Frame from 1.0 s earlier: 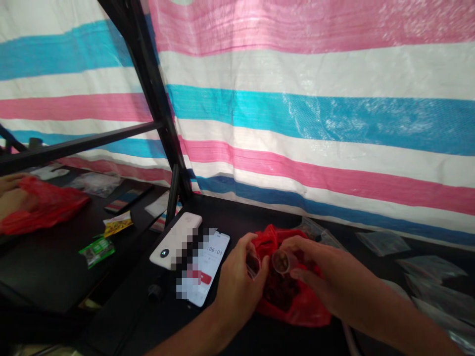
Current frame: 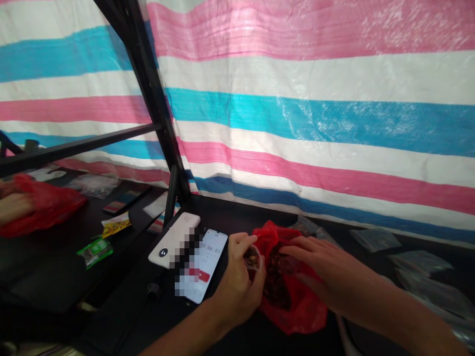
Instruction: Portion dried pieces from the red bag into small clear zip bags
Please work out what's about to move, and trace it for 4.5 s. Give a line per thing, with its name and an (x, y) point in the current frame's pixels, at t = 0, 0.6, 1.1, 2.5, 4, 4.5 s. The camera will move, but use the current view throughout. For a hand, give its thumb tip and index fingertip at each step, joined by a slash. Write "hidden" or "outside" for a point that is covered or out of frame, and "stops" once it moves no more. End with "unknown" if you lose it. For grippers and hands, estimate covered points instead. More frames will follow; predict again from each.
small clear scoop cup: (274, 258) (288, 256) (288, 256) (288, 256) (288, 256) hidden
small clear zip bag: (252, 261) (270, 277) (281, 275) (385, 311) (392, 319) (390, 315)
left hand: (257, 259)/(255, 238) (267, 280)/(284, 249) (265, 275)/(279, 248) (252, 313)/(275, 306) (327, 306)/(324, 298) (294, 257)/(295, 256)
right hand: (296, 265)/(281, 262) (292, 283)/(286, 280) (311, 273)/(299, 272) (392, 309)/(369, 285) (398, 299)/(381, 284) (398, 299)/(381, 284)

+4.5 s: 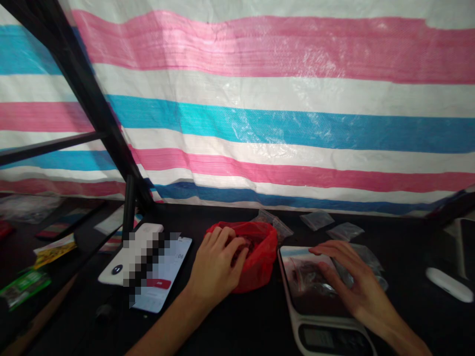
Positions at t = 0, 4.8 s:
right hand: (318, 262)/(310, 254) (321, 266)/(313, 234)

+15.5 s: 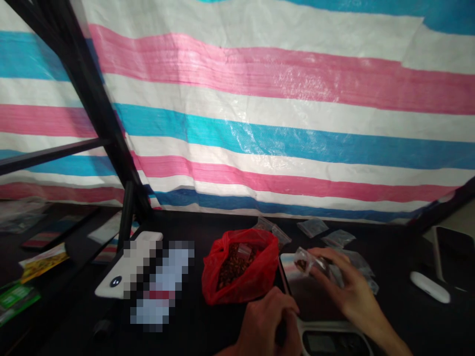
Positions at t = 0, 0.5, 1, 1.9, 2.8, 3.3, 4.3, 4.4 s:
small clear zip bag: (313, 265) (259, 264) (258, 263) (256, 264) (263, 267) (268, 273) (267, 225) (263, 226)
left hand: (293, 313)/(297, 319) (246, 259)/(257, 243) (253, 259)/(257, 249) (250, 255)/(257, 259) (258, 260)/(263, 264) (261, 265)/(267, 264) (262, 280)/(280, 262) (264, 283)/(284, 269)
right hand: (309, 266)/(309, 257) (265, 253)/(263, 254) (263, 250)/(267, 264) (262, 253)/(264, 265) (264, 256)/(266, 265) (262, 261)/(264, 267) (285, 229)/(276, 223) (296, 222)/(289, 216)

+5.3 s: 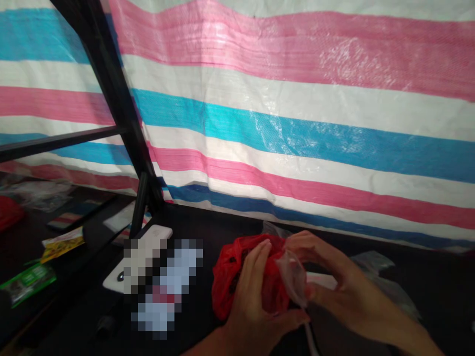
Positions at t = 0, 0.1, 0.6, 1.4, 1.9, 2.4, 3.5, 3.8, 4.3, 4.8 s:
small clear scoop cup: (254, 259) (254, 259) (254, 259) (254, 259) (267, 266) hidden (267, 278) (278, 279) (276, 286) (262, 291)
small clear zip bag: (293, 277) (279, 277) (271, 280) (217, 282) (222, 295) (203, 312) (203, 326) (242, 316) (261, 300) (255, 305)
left hand: (303, 311)/(269, 248) (293, 292)/(273, 248) (278, 290)/(282, 262) (229, 286)/(220, 282) (236, 299)/(226, 294) (227, 298)/(210, 283) (227, 308)/(210, 291) (228, 315)/(240, 296) (253, 314)/(255, 279) (257, 303)/(252, 281)
right hand: (300, 280)/(285, 252) (284, 288)/(271, 255) (286, 284)/(274, 292) (271, 291)/(284, 316) (274, 275)/(266, 262) (269, 279)/(256, 271) (275, 296)/(261, 282) (297, 291)/(281, 284) (294, 295)/(275, 292) (280, 297)/(257, 292)

